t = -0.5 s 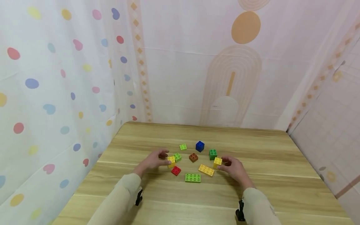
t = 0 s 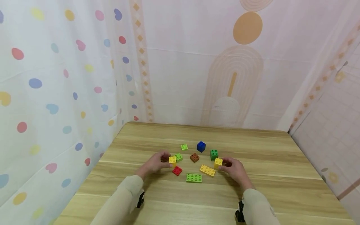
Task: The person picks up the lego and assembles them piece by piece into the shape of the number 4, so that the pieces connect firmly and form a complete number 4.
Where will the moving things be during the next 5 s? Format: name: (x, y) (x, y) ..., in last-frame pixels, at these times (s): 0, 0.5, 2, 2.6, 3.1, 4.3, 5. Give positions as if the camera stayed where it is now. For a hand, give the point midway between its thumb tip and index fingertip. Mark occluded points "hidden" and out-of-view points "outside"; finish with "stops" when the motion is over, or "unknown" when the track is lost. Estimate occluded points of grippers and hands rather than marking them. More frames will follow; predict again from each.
yellow square brick: (218, 163) (214, 163) (208, 162) stops
yellow square brick: (173, 161) (172, 162) (194, 148) (203, 151) (207, 155) (209, 157) (209, 158)
left hand: (164, 160) (164, 160) (185, 147) (194, 151) (198, 153) (200, 156) (200, 157)
right hand: (211, 163) (207, 162) (201, 161) stops

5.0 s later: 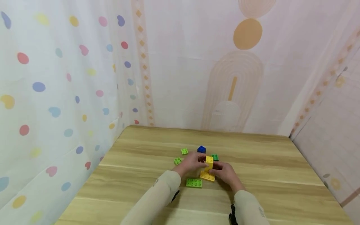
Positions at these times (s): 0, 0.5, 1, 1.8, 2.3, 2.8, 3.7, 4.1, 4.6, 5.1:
long yellow plate: (208, 177) (208, 177) (208, 177) (208, 177) (208, 177) (208, 177) (206, 176) (199, 171) (191, 158) (196, 152)
left hand: (200, 161) (198, 162) (190, 155) (191, 162) (193, 168) (195, 171) (194, 175) (187, 169) (180, 159) (184, 153)

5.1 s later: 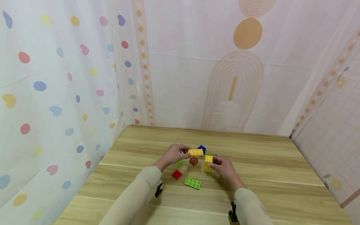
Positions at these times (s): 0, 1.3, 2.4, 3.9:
long yellow plate: (196, 152) (205, 156) stops
left hand: (184, 152) (193, 155) stops

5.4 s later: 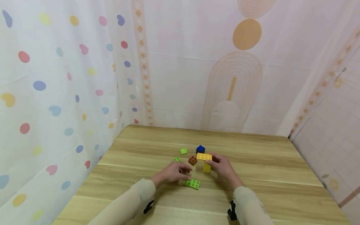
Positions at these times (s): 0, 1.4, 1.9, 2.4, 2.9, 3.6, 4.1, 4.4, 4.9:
long lime green plate: (192, 184) (192, 182) (190, 170) (188, 156) (191, 151) (196, 152) (197, 154) stops
left hand: (183, 173) (182, 180) (180, 169) (178, 157) (182, 152) (187, 152) stops

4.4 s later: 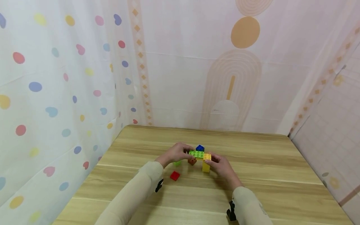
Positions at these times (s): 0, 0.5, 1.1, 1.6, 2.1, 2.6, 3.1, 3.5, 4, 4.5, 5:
left hand: (187, 154) (188, 154) (188, 154) (189, 153) (189, 154) (188, 154) (185, 154) (176, 153) (168, 164) (167, 172) (167, 174)

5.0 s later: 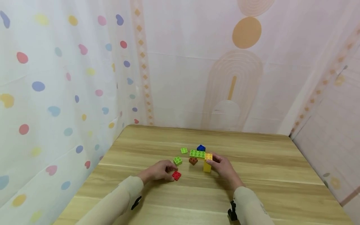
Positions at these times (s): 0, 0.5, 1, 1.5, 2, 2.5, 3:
small red square plate: (177, 176) (177, 172) (181, 166) (183, 160) (186, 158) (188, 157) hidden
left hand: (168, 173) (168, 172) (172, 166) (175, 159) (177, 157) (180, 156) (184, 155)

